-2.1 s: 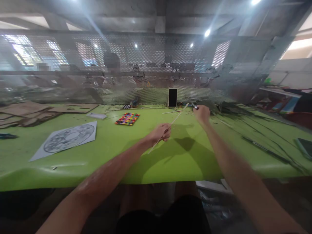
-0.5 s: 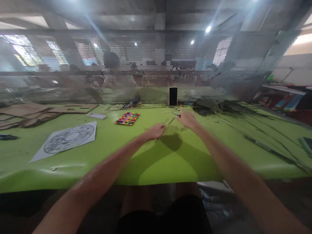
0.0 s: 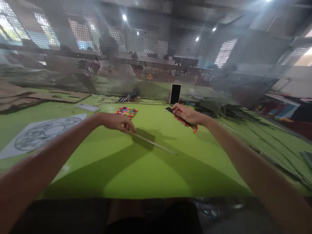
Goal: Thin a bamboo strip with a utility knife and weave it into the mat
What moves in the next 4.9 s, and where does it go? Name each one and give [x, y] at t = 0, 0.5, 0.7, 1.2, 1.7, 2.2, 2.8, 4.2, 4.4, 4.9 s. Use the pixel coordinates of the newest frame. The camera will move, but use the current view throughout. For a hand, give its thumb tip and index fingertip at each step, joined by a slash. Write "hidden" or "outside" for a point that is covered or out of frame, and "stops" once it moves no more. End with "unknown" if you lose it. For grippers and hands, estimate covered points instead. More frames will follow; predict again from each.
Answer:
thin bamboo strip: [150, 142] [146, 145] [147, 145] [151, 139] [155, 147] [157, 146] [158, 149] stops
orange and black utility knife: [182, 120] [150, 128] [151, 127] [147, 124] [148, 128] [153, 126] [153, 125] [153, 127] [153, 127] [154, 130]
left hand: [129, 135]/[133, 134] [125, 129]/[129, 132] [126, 133]/[127, 134] [130, 129]/[132, 130] [128, 128]/[131, 131] [138, 116]/[137, 117] [142, 125]/[140, 121] [140, 121]/[139, 121] stops
right hand: [172, 112]/[173, 115] [142, 130]/[144, 131] [142, 128]/[142, 128] [139, 127]/[138, 127] [140, 130]/[137, 131] [139, 130]/[137, 131] [138, 129]/[136, 129] [139, 131]/[140, 133] [139, 131]/[140, 133] [141, 133]/[139, 134]

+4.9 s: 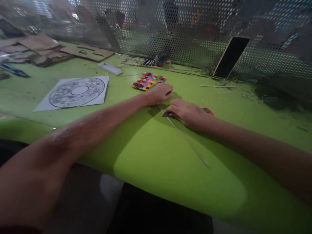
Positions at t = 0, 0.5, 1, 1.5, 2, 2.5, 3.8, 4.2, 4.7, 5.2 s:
thin bamboo strip: [182, 134] [184, 134] [184, 134] [183, 134] [180, 133] [179, 132] [178, 132] [176, 131] [175, 131] [172, 131]
orange and black utility knife: [189, 113] [187, 108] [185, 109] [186, 111] [192, 119] [201, 123] [204, 125] [215, 135] [220, 140] [235, 154]
right hand: [170, 113]/[167, 114] [168, 109]/[168, 112] [168, 111]/[168, 114] [170, 113]/[169, 116] [175, 120]/[172, 124] [181, 121]/[177, 125] [185, 124]/[178, 127] [193, 133]/[186, 136] [197, 137]/[189, 139] [205, 150]/[197, 151]

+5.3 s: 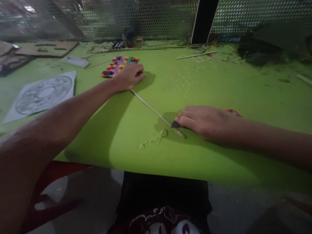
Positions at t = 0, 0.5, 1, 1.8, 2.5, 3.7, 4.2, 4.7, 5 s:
thin bamboo strip: [157, 113] [157, 115] [157, 115] [163, 109] [158, 103] [154, 105] [155, 106] stops
orange and black utility knife: [207, 120] [210, 121] [212, 123] [211, 99] [214, 99] stops
left hand: [149, 73]/[138, 76] [148, 74]/[138, 77] [147, 74]/[137, 77] [146, 73]/[141, 77] [147, 75]/[145, 79] [163, 94]/[158, 97] [162, 94]/[159, 96] [163, 95]/[161, 97] [161, 94]/[162, 97]
right hand: [185, 125]/[179, 128] [188, 127]/[182, 131] [191, 128]/[183, 132] [194, 94]/[188, 97] [172, 116]/[160, 119] [187, 128]/[189, 130] [190, 128]/[192, 130] [197, 127]/[201, 128] [201, 112]/[206, 114]

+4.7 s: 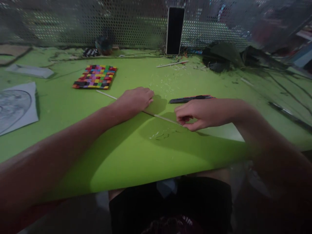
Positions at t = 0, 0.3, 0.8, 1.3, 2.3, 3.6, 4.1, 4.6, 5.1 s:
thin bamboo strip: [147, 113] [145, 112] [147, 114] [151, 116] [160, 102] [147, 116] [147, 117] [145, 117] [143, 117]
orange and black utility knife: [194, 99] [194, 99] [194, 99] [196, 100] [192, 90] [178, 91] [170, 117] [181, 123] [188, 132]
left hand: [150, 100]/[148, 103] [148, 100]/[149, 103] [144, 96]/[141, 100] [138, 111]/[136, 110] [145, 100]/[143, 103] [145, 85]/[143, 84] [149, 87]/[146, 87] [146, 86]/[144, 86] [146, 86]/[143, 86]
right hand: [186, 125]/[190, 126] [188, 113]/[192, 113] [189, 87]/[194, 87] [191, 99]/[189, 94] [188, 93]/[185, 90] [170, 96]/[163, 91] [160, 120]/[155, 115] [166, 130]/[170, 129] [169, 140]/[172, 139]

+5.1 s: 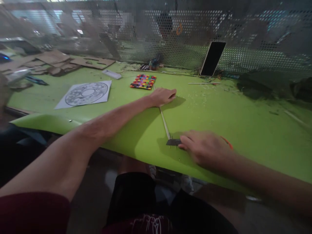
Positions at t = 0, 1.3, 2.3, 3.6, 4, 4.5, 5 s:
thin bamboo strip: [164, 122] [164, 121] [163, 119] hidden [160, 123] [163, 123] [164, 129]
orange and black utility knife: [199, 143] [198, 139] [197, 137] [191, 126] [170, 99] [173, 98] [174, 99]
right hand: [180, 144]/[183, 145] [180, 137]/[186, 139] [179, 137]/[184, 138] [180, 125]/[183, 123] [163, 99]/[167, 99] stops

